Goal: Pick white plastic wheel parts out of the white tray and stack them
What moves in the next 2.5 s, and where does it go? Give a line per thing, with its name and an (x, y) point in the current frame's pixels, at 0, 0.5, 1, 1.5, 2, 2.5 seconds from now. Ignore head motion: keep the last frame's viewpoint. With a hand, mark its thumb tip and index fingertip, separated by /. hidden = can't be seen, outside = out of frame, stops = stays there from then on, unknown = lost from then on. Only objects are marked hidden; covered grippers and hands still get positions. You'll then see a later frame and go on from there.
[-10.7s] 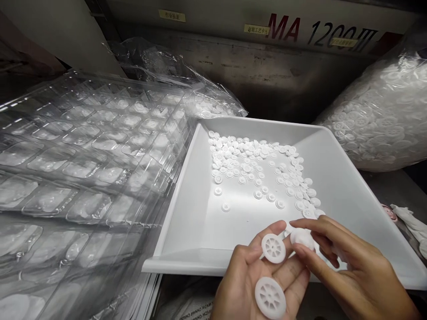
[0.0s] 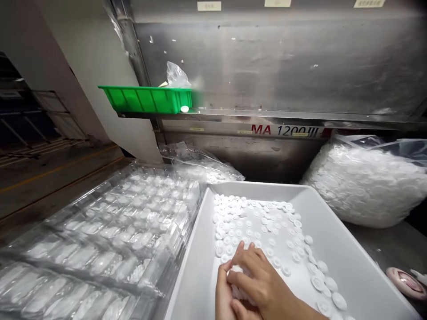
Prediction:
handful of white plastic wheels: (238, 280) (246, 276) (251, 284) (246, 280) stops
right hand: (237, 292)/(231, 283) (244, 288)/(239, 245) (250, 271)/(240, 262) (264, 254)/(249, 256) (259, 264)/(255, 260) (255, 266)/(256, 266)

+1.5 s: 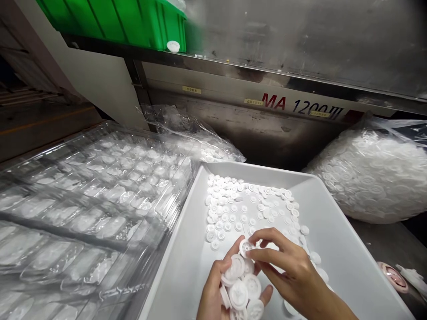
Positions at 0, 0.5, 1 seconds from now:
left hand: (232, 252)/(236, 242) (234, 261)/(231, 248) (235, 258)/(231, 242)
right hand: (266, 257)/(248, 261) (257, 266)/(253, 261) (252, 268)/(254, 269)

